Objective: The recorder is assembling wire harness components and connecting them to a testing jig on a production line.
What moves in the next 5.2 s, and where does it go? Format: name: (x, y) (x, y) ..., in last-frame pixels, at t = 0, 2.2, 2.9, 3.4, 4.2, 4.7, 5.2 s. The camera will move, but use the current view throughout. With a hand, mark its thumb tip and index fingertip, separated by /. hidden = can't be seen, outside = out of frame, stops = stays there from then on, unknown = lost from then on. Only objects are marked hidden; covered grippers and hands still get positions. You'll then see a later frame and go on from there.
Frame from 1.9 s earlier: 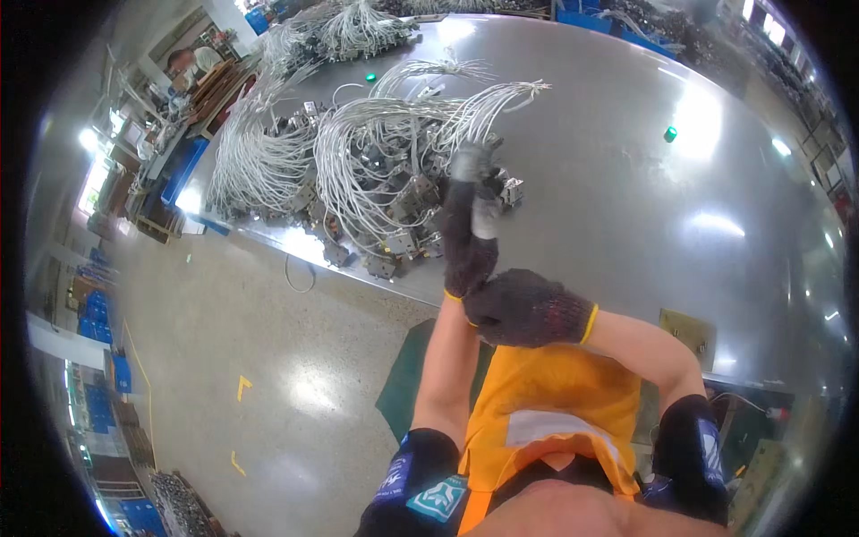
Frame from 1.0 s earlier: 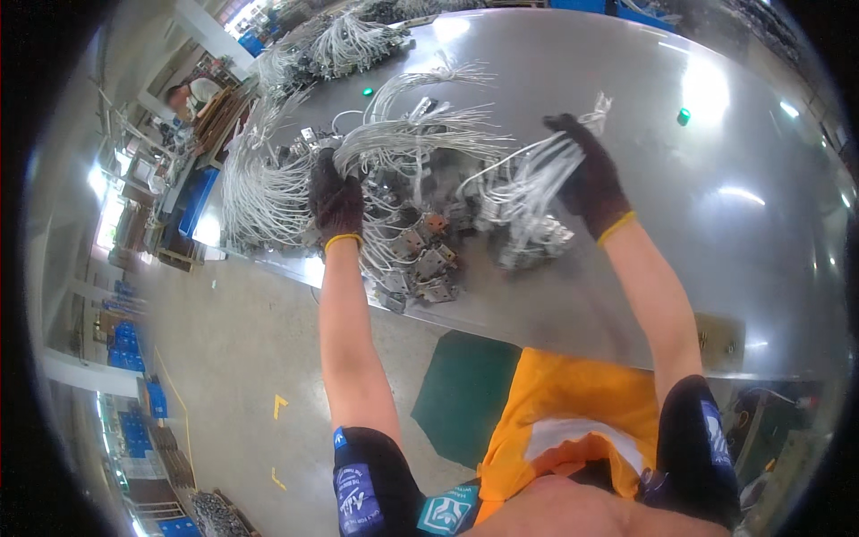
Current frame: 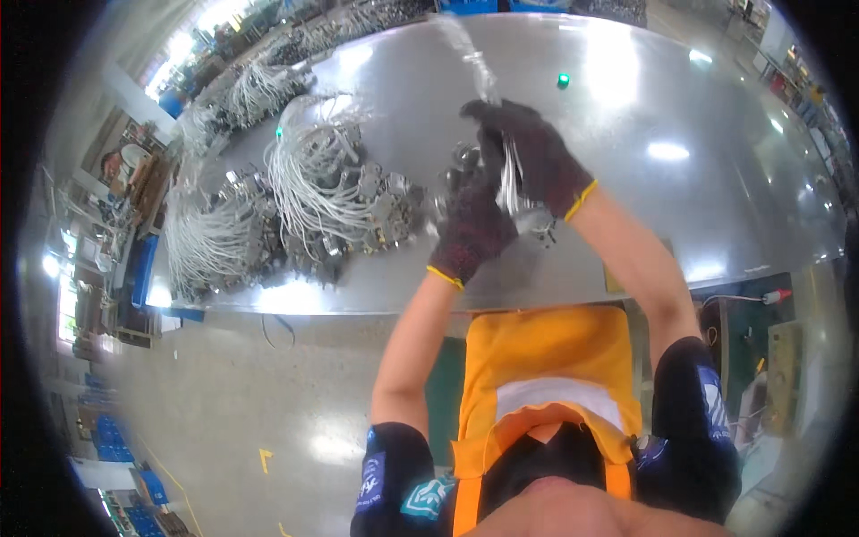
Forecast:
tied bundle of white wires with metal switch components: (499, 181) (515, 224) (514, 182) (587, 197) (534, 212) (554, 195) (576, 210)
small yellow-handled screwdriver: hidden hidden (759, 365) (719, 293) (588, 155) (676, 227) (751, 351)
left hand: (538, 214)/(497, 138) (590, 252)/(589, 246) (558, 143)/(556, 146) (658, 255)/(676, 232) (589, 263)/(590, 248) (549, 239)/(567, 222) (557, 210)/(571, 184)
right hand: (477, 117)/(472, 121) (526, 189)/(525, 179) (739, 347)/(748, 327) (758, 381)/(760, 380) (573, 152)/(582, 146) (660, 223)/(667, 214) (746, 353)/(753, 345)

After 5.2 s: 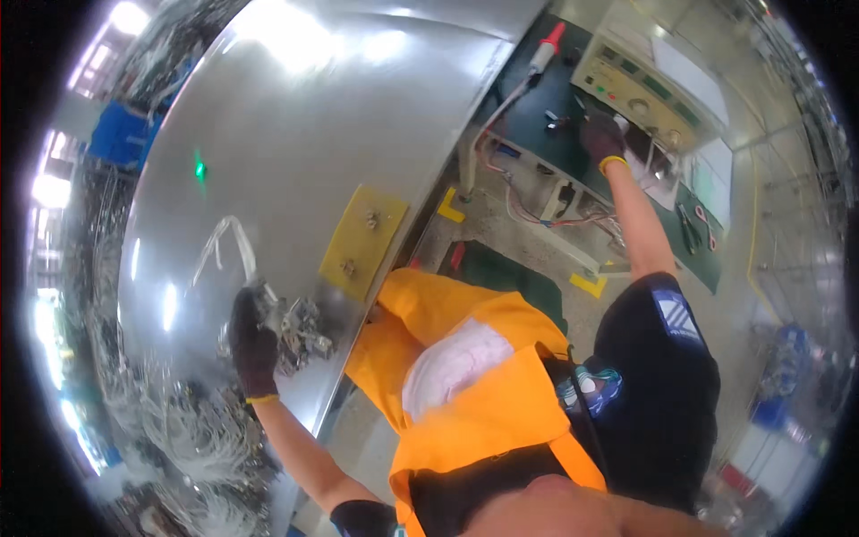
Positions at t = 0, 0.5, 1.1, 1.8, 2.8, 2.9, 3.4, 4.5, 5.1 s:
tied bundle of white wires with metal switch components: (268, 306) (265, 320) (272, 303) (272, 311) (273, 313) (274, 313) (272, 317) (263, 315) (256, 324)
left hand: (270, 310)/(253, 281) (341, 275)/(315, 267) (328, 284)/(301, 272) (338, 287)/(307, 275) (334, 288)/(304, 275) (335, 288)/(303, 275) (339, 290)/(306, 274) (345, 284)/(319, 265) (376, 254)/(336, 244)
right hand: (583, 119)/(583, 104) (582, 113)/(588, 96) (629, 166)/(645, 137) (624, 162)/(632, 135) (616, 166)/(623, 119) (620, 162)/(628, 118) (615, 174)/(625, 130) (583, 115)/(577, 95) (607, 103)/(608, 89)

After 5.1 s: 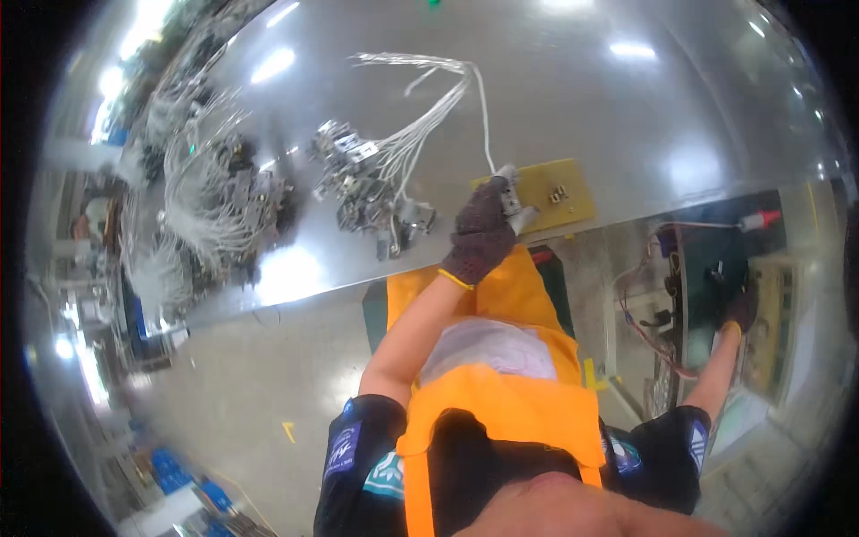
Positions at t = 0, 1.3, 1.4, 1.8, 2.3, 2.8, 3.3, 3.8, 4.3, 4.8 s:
tied bundle of white wires with metal switch components: (389, 161) (393, 156) (393, 155) (390, 159) (384, 156) (402, 163) (399, 152) (403, 148) (404, 137) (406, 139)
small yellow-handled screwdriver: hidden hidden hidden hidden (519, 202) (564, 206) (489, 212) (536, 186) (546, 178) (543, 183)
left hand: (532, 214)/(513, 173) (527, 210)/(522, 174) (527, 210)/(523, 175) (525, 207)/(520, 172) (437, 226)/(449, 198) (474, 231)/(481, 195) (434, 231)/(425, 201) (483, 236)/(500, 213) (498, 214)/(476, 174) (520, 215)/(500, 171)
right hand: (744, 293)/(754, 285) (531, 215)/(531, 203) (531, 218)/(530, 203) (532, 223)/(530, 201) (512, 200)/(524, 155) (536, 197)/(556, 160) (465, 218)/(479, 186) (517, 199)/(510, 167) (532, 186)/(527, 156) (547, 204)/(539, 181)

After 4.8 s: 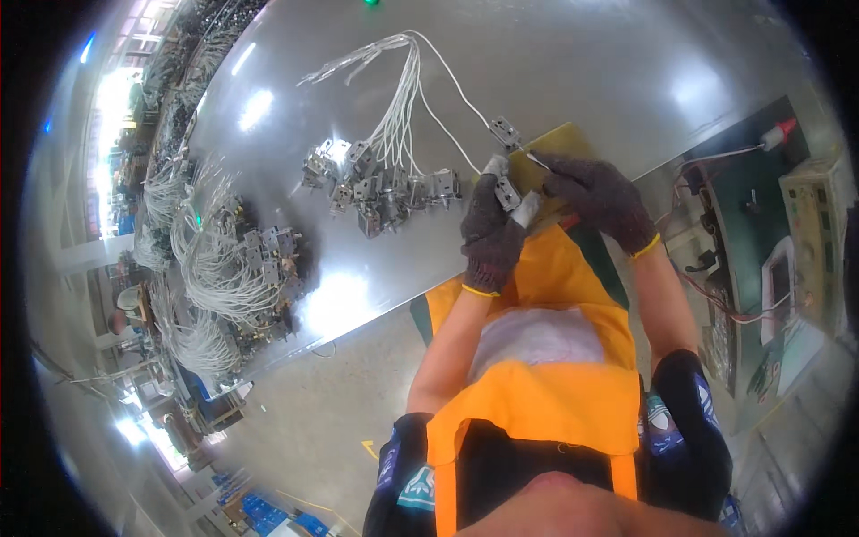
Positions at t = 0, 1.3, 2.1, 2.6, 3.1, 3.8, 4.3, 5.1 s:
tied bundle of white wires with metal switch components: (387, 158) (385, 150) (372, 152) (388, 163) (397, 161) (398, 163) (391, 159) (415, 157)
small yellow-handled screwdriver: (542, 164) hidden (534, 176) (570, 142) hidden hidden (522, 242) (543, 160)
left hand: (529, 201)/(495, 161) (532, 190)/(515, 156) (463, 167)/(455, 135) (517, 192)/(498, 162) (541, 199)/(519, 160) (546, 188)/(525, 152) (472, 204)/(474, 169) (537, 188)/(505, 156)
right hand: (554, 182)/(539, 159) (546, 205)/(546, 195) (523, 187)/(515, 158) (569, 156)/(557, 146) (550, 208)/(542, 186) (550, 202)/(549, 194) (519, 243)/(503, 205) (555, 183)/(540, 158)

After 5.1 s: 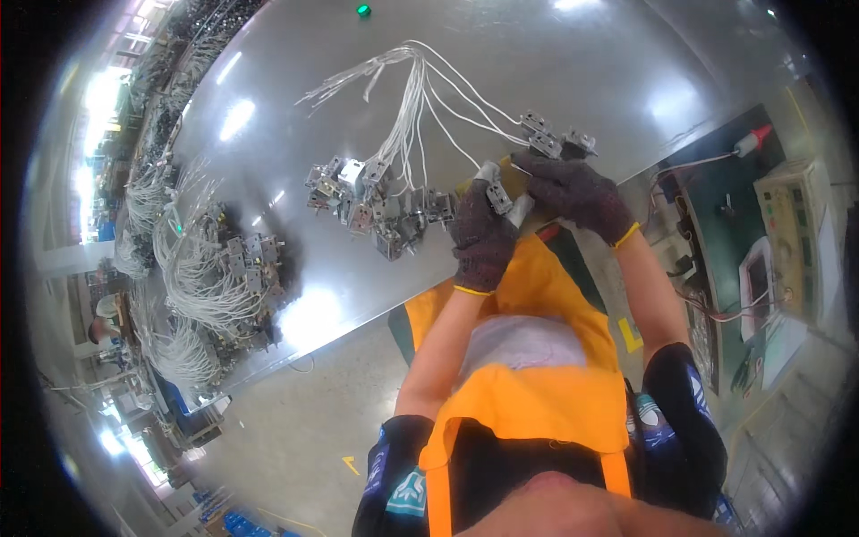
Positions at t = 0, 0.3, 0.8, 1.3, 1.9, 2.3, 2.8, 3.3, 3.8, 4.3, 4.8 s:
tied bundle of white wires with metal switch components: (400, 168) (393, 164) (392, 161) (376, 143) (393, 155) (390, 151) (392, 159) (401, 137) (387, 139) (420, 127) (431, 134)
small yellow-handled screwdriver: (523, 170) (526, 182) (531, 202) (514, 193) (475, 184) (450, 179) (447, 172) (445, 174) (443, 175) hidden hidden
left hand: (517, 198)/(486, 167) (516, 205)/(501, 169) (494, 210)/(487, 165) (422, 191)/(423, 179) (462, 203)/(451, 159) (426, 212)/(415, 168) (429, 264)/(426, 233) (460, 233)/(444, 214) (416, 199)/(382, 179) (447, 193)/(447, 167) (487, 184)/(468, 158)
right hand: (535, 192)/(521, 169) (531, 216)/(527, 198) (531, 218)/(524, 193) (507, 200)/(502, 166) (450, 183)/(439, 167) (438, 190)/(441, 184) (428, 196)/(437, 192) (430, 200)/(431, 180) (436, 190)/(436, 176) (507, 157)/(506, 142) (505, 175)/(500, 157)

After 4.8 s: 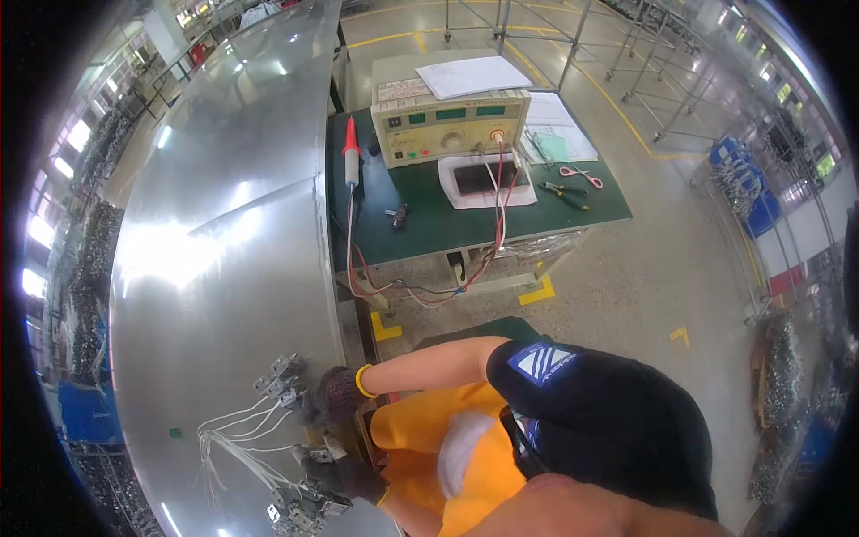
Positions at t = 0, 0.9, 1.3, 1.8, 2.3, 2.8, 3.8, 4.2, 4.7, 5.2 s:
tied bundle of white wires with metal switch components: (275, 463) (279, 479) (277, 489) (280, 497) (277, 492) (282, 492) (303, 500) (302, 496) (301, 493) (289, 498)
small yellow-handled screwdriver: hidden hidden hidden (362, 446) (319, 446) (324, 440) (336, 427) (334, 422) (332, 417) (331, 412)
left hand: (326, 441)/(304, 443) (341, 443)/(323, 443) (338, 425)/(319, 429) (318, 456)/(288, 451) (294, 505)/(270, 491) (335, 445)/(307, 447) (342, 431)/(304, 442) (349, 424)/(306, 427) (342, 421)/(307, 424) (349, 501)/(320, 485)
right hand: (321, 426)/(308, 422) (325, 447)/(323, 439) (347, 434)/(347, 427) (360, 457)/(353, 449) (319, 460)/(300, 450) (342, 435)/(325, 437) (345, 430)/(326, 428) (349, 429)/(343, 424) (349, 427)/(344, 422) (337, 436)/(315, 423)

